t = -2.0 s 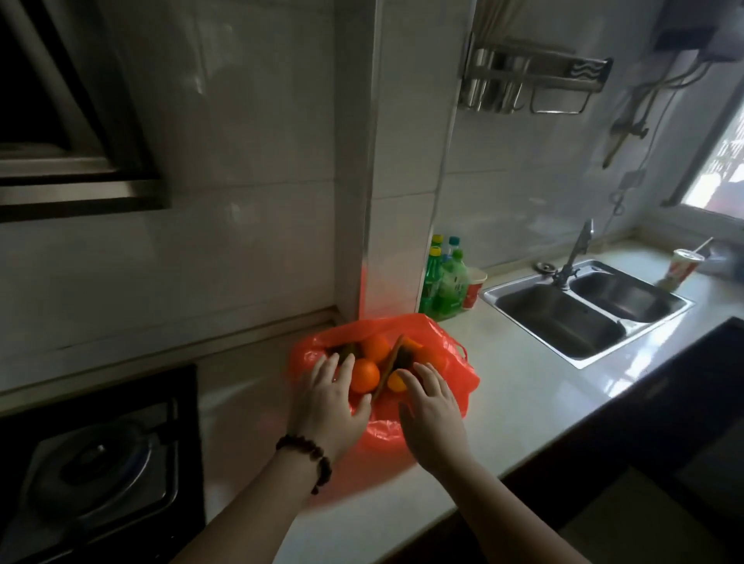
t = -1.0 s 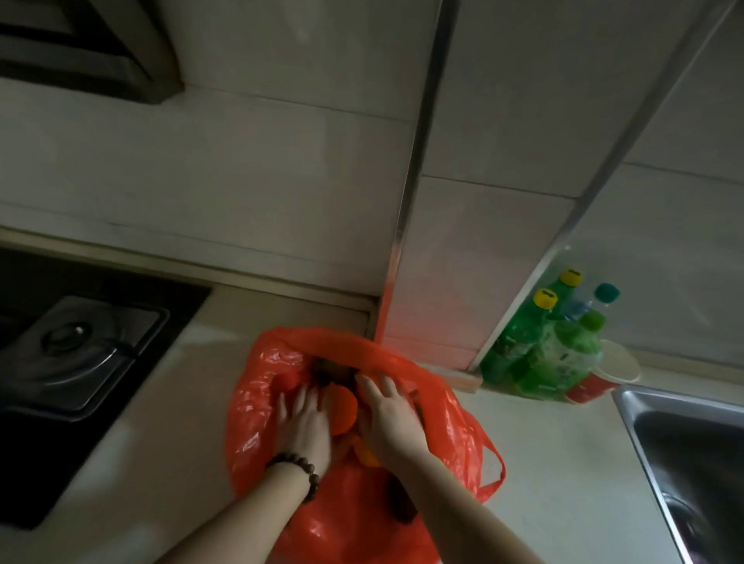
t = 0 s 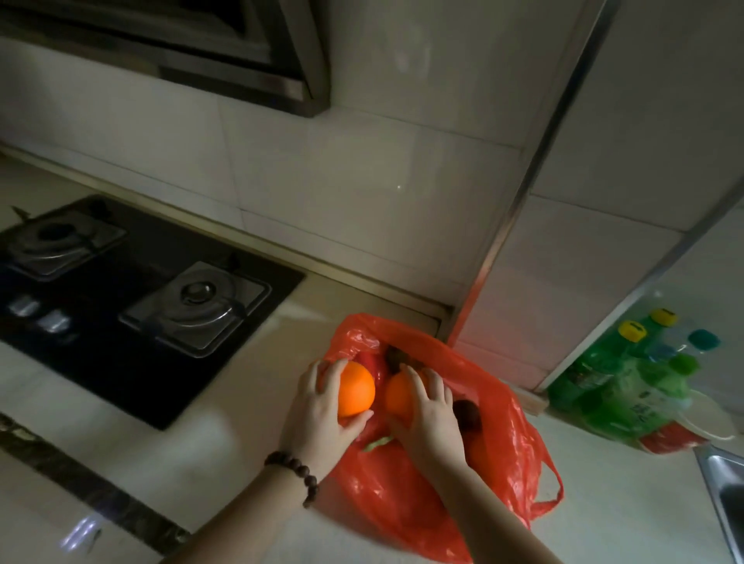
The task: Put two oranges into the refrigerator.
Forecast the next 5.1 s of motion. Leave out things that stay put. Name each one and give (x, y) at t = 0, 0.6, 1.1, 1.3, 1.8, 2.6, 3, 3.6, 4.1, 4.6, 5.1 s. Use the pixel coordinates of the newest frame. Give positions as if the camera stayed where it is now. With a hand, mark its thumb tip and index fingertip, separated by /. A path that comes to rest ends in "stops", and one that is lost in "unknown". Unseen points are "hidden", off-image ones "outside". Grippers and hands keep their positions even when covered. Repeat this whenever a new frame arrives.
orange: (350, 388) outside outside outside outside hidden hidden outside outside outside outside
orange: (406, 395) outside outside outside outside outside outside outside outside outside outside
left hand: (373, 413)/(348, 357) outside outside outside unknown
right hand: (385, 410)/(405, 359) outside outside outside outside outside outside outside outside outside outside

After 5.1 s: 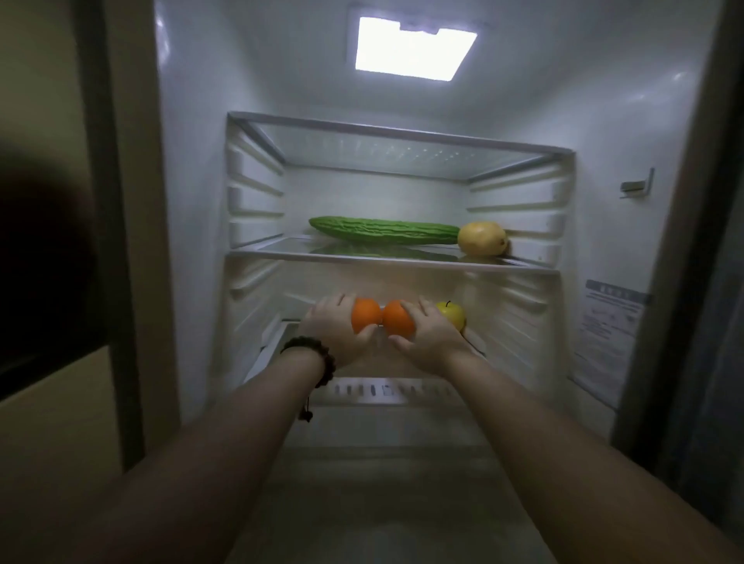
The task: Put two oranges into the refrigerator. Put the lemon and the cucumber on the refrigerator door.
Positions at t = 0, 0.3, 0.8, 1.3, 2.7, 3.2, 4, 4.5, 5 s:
left hand: (375, 322)/(355, 292) (357, 372)/(341, 330) outside/(315, 509) unknown
right hand: (390, 333)/(404, 296) (381, 378)/(401, 333) outside/(425, 553) unknown

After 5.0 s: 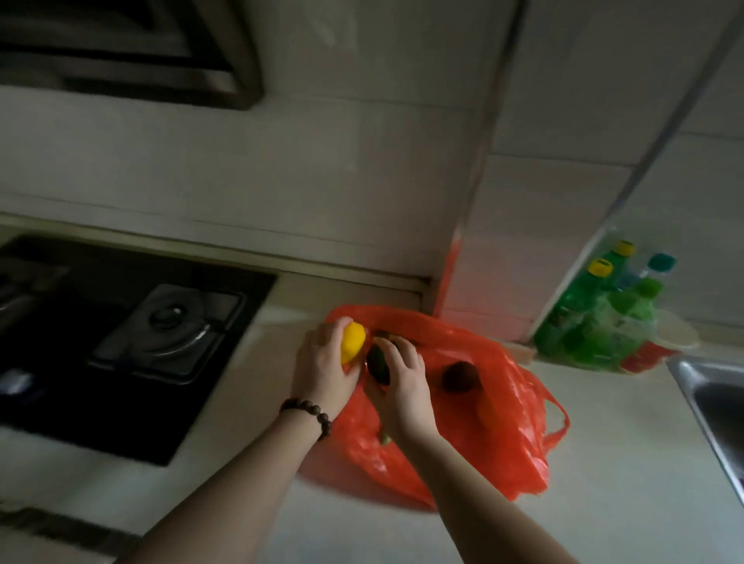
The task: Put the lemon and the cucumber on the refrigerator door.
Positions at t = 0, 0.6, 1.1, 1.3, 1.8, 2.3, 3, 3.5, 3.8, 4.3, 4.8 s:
yellow lemon: (350, 342) outside hidden hidden hidden hidden outside outside outside outside hidden
small dark green cucumber: (380, 363) outside outside hidden hidden outside outside outside outside hidden hidden
left hand: (361, 357)/(352, 320) outside unknown
right hand: (368, 377)/(377, 337) outside outside unknown

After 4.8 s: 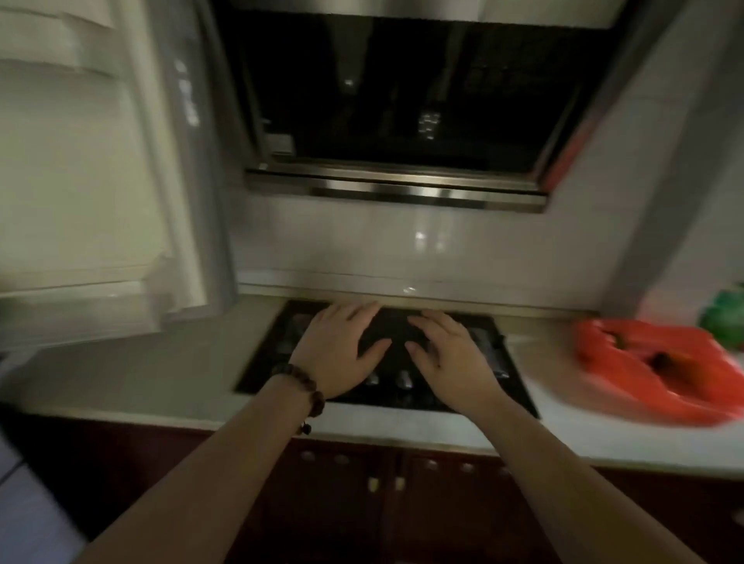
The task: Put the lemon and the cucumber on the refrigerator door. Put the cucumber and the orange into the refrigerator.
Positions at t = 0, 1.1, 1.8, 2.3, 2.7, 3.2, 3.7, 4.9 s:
small dark green cucumber: (661, 363) (661, 363) (661, 363) (661, 363) (661, 363) (670, 356) (626, 336) outside
orange: hidden (697, 371) (697, 371) (696, 368) (695, 366) (707, 353) (670, 327) (403, 507)
left hand: (391, 336)/(381, 297) (713, 357)/(690, 332) (707, 360)/(692, 342) (686, 371)/(679, 347) (674, 376)/(667, 354) (681, 360)/(675, 341) (642, 342)/(633, 320) outside
right hand: (406, 342)/(409, 313) (736, 374)/(737, 358) (738, 367)/(732, 352) (707, 363)/(699, 346) (694, 377)/(692, 351) (703, 362)/(703, 336) (669, 342)/(664, 309) outside/(378, 462)

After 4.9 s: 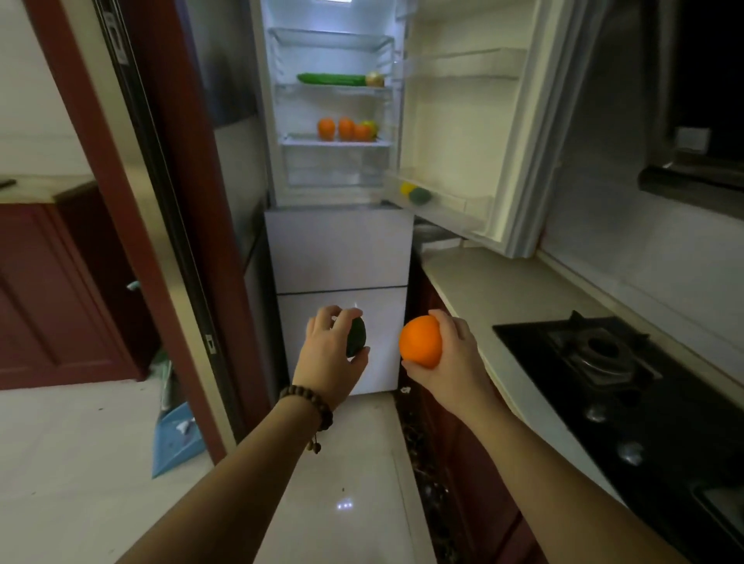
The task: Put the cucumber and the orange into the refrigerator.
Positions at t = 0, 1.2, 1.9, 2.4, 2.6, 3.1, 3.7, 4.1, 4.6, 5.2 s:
small dark green cucumber: (353, 336) (306, 161) (313, 128) (317, 132) (317, 133) (318, 128) (357, 147) (401, 152) (437, 184) (430, 189)
orange: (423, 341) (337, 162) (338, 123) (334, 127) (335, 128) (337, 129) (337, 129) (337, 129) (337, 129) hidden
left hand: (366, 347)/(358, 310) (313, 164)/(306, 147) (319, 131)/(313, 118) (322, 134)/(315, 122) (322, 135)/(315, 123) (324, 128)/(318, 119) (363, 147)/(361, 137) (402, 154)/(407, 146) (433, 186)/(445, 181) (434, 177)/(448, 172)
right hand: (401, 361)/(432, 308) (328, 170)/(339, 145) (332, 130)/(340, 111) (328, 131)/(337, 120) (330, 131)/(339, 121) (333, 119)/(341, 109) (375, 144)/(386, 133) (419, 184)/(429, 180) (431, 190)/(437, 194) (436, 189)/(441, 190)

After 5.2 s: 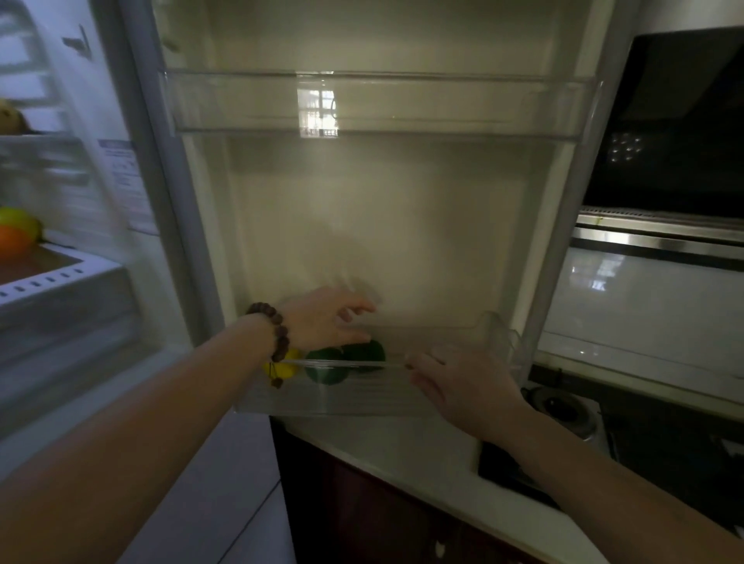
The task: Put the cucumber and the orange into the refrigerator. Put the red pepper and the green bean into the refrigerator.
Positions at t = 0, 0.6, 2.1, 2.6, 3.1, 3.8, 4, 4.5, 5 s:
left hand: (371, 335)/(376, 308) (554, 360)/(549, 302) outside outside outside outside outside outside outside
right hand: (413, 368)/(411, 360) (573, 393)/(575, 353) outside outside outside outside outside outside outside

